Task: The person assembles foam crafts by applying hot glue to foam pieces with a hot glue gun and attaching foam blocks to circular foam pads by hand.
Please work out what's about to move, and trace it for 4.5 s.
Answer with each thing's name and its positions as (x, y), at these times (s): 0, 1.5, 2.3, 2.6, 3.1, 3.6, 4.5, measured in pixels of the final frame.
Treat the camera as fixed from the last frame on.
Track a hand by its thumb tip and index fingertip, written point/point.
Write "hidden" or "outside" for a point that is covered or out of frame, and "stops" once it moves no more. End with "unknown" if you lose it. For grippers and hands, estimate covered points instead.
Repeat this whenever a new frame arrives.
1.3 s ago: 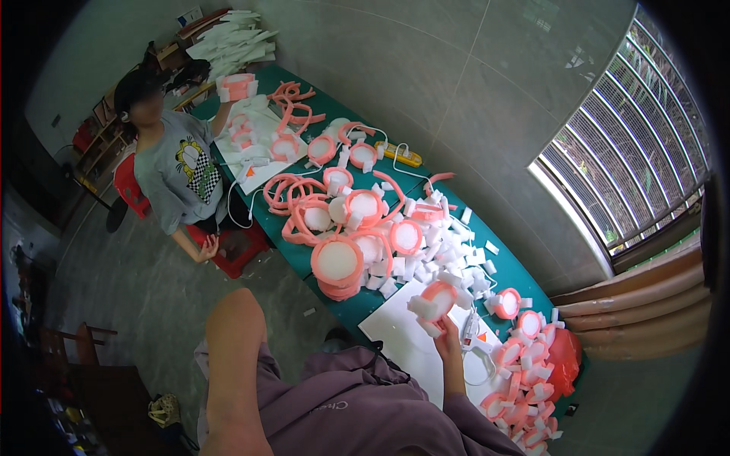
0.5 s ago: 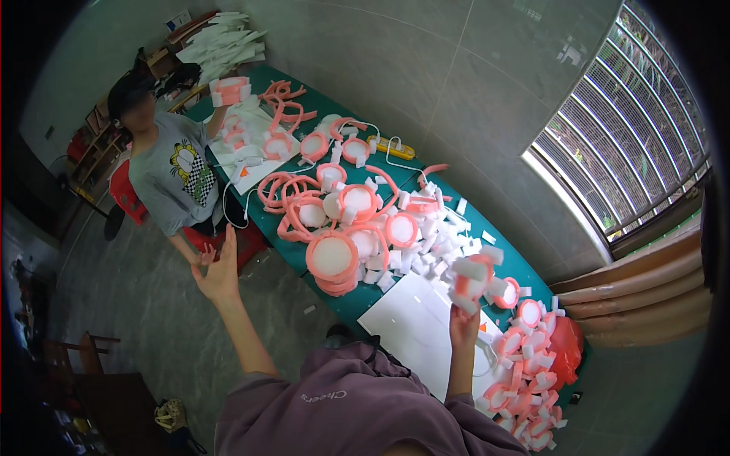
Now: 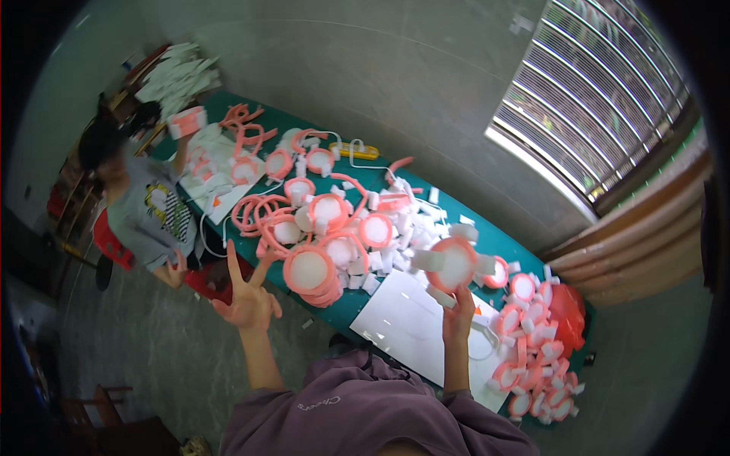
pink-rimmed round foam pad with white blocks: (452, 264) (379, 169) (354, 179) stops
left hand: (210, 302)/(228, 242) (221, 336)/(243, 340) (231, 315)/(249, 322) (260, 290)/(271, 299) (316, 267)/(299, 239) (418, 277)/(424, 260) (441, 301)/(447, 298)
right hand: (462, 287)/(457, 281) (387, 171)/(394, 178) (380, 189)/(381, 186) (414, 267)/(412, 265) (474, 355)/(471, 351) (493, 370)/(494, 365) (555, 380)/(558, 385)

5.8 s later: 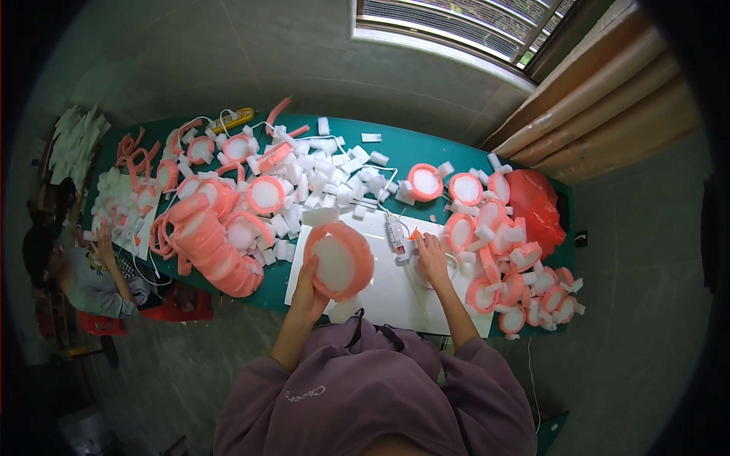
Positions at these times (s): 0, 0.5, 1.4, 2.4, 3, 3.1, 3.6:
pink-rimmed round foam pad with white blocks: (338, 261) (330, 264) (319, 268) (306, 266) (286, 249) (290, 253) (296, 273)
white hot glue gun: (397, 236) (400, 239) (400, 238) (405, 231) (441, 221) (433, 234) (396, 291)
left hand: (313, 256)/(326, 246) (311, 259)/(320, 246) (304, 262)/(315, 252) (294, 262)/(304, 248) (281, 260)/(284, 241) (284, 264)/(282, 241) (288, 283)/(290, 249)
right hand: (425, 253)/(419, 234) (421, 245)/(417, 235) (423, 251)/(418, 237) (420, 245)/(418, 231) (431, 249)/(432, 237) (425, 264)/(425, 250) (398, 306)/(391, 292)

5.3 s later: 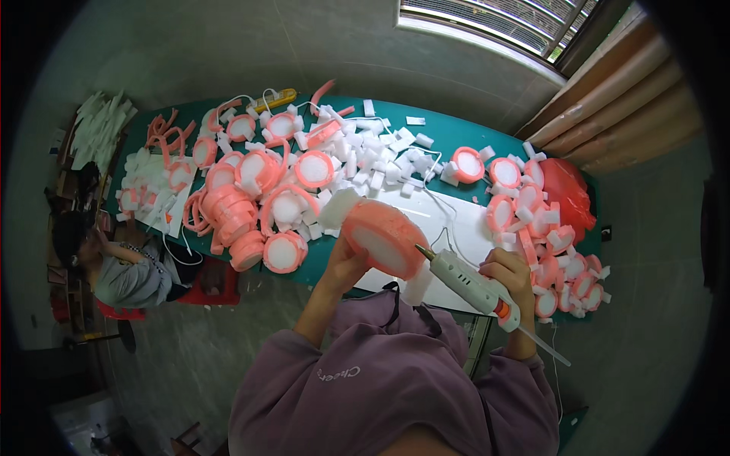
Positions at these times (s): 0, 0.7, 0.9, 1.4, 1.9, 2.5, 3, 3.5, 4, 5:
pink-rimmed round foam pad with white blocks: (383, 238) (236, 224) (238, 240) (253, 261) (277, 254) (315, 268) (308, 260) (286, 286) (260, 303) (275, 289)
white hot glue gun: (465, 282) (432, 231) (427, 224) stops
white foam block: hidden hidden hidden (338, 225) (359, 218) (353, 264) (355, 245) (343, 284) (307, 303) (321, 279)
left hand: (366, 252)/(369, 208) (224, 246)/(234, 219) (221, 260)/(231, 236) (237, 276)/(239, 257) (266, 267)/(258, 246) (315, 270)/(296, 262) (305, 276)/(281, 267) unknown
right hand: (479, 283)/(484, 272) (454, 242)/(446, 230) (450, 230)/(442, 212) (334, 229)/(334, 218) (362, 225)/(366, 208) (353, 282)/(365, 259) (358, 265)/(364, 238) (343, 303)/(347, 282) (313, 320)/(313, 299) (329, 299)/(325, 279)

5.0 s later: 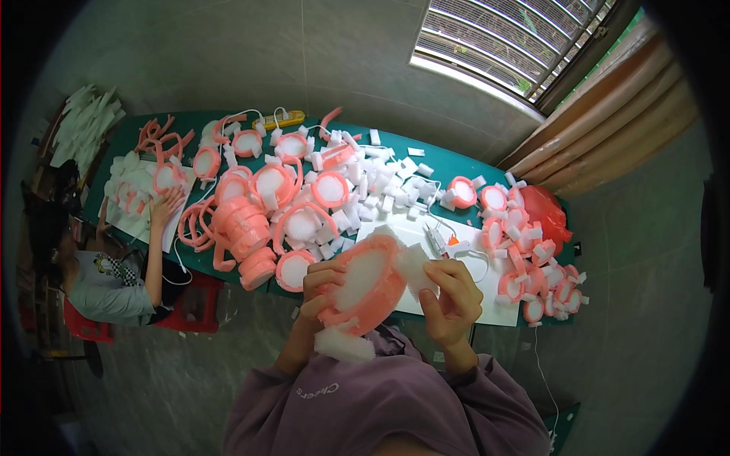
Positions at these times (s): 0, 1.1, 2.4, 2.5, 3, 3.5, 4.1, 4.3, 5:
pink-rimmed round foam pad with white blocks: (363, 285) (363, 279) (345, 270) (347, 271) (354, 269) (355, 274) (361, 261) (369, 257) (385, 234)
white foam block: (415, 269) (411, 261) (388, 255) (388, 255) (399, 255) (399, 260) (389, 244) (394, 243) (409, 224)
right hand: (417, 289)/(427, 266) (416, 282)/(419, 254) (398, 273)/(396, 245) (396, 273)/(395, 246) (401, 274)/(407, 244) (398, 283)/(405, 246) (396, 253)/(395, 233) (407, 246)/(400, 235) (407, 236)/(413, 218)

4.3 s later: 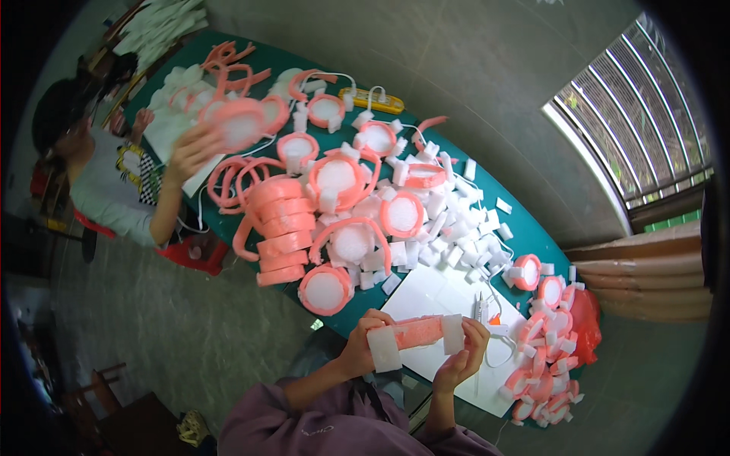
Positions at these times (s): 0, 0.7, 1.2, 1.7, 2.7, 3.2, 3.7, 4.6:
pink-rimmed round foam pad with white blocks: (417, 332) (440, 298) (432, 299) (424, 282) (431, 322) (437, 315) (436, 314) (431, 314)
white hot glue gun: (481, 312) (481, 312) (481, 312) (481, 312) (481, 312) (481, 312) (483, 314) (485, 328)
white foam block: (453, 334) (470, 299) (463, 298) (455, 294) hidden hidden hidden hidden
left hand: (401, 350)/(383, 329) (426, 311)/(415, 291) (416, 314)/(411, 283) (421, 299)/(402, 263) (425, 331)/(433, 314) (423, 328)/(432, 309) (419, 328)/(429, 307) (419, 328)/(425, 308)
right hand: (466, 349)/(462, 324) (462, 312)/(477, 294) (452, 312)/(471, 290) (449, 304)/(465, 289) (427, 341)/(436, 333) (488, 344)/(493, 326) (489, 337)/(490, 322) (468, 365)/(462, 358)

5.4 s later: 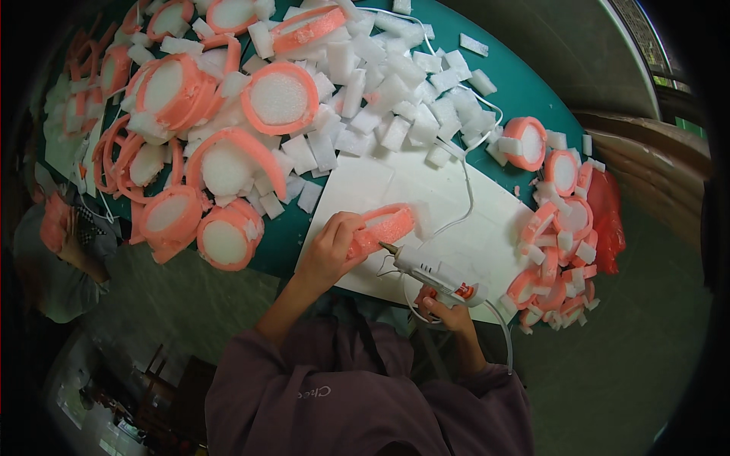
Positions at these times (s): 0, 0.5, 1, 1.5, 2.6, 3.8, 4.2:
pink-rimmed round foam pad with white blocks: (378, 230) (375, 227) (379, 227) (388, 230) (398, 226) (381, 237) (386, 237)
white hot glue gun: (436, 274) (440, 284) (487, 203) stops
white foam block: hidden hidden hidden hidden hidden (438, 275) (395, 256)
left hand: (364, 251)/(360, 224) (361, 251)/(357, 224) (363, 251)/(360, 222) (373, 250)/(368, 229) (384, 246)/(379, 227) (363, 258)/(363, 233) (369, 263)/(369, 236)
right hand: (422, 301)/(423, 302) (431, 306)/(428, 298) (501, 228)/(507, 204) (511, 289)/(511, 258) (332, 141)/(329, 143) (444, 280)/(450, 268) (402, 272)/(403, 258)

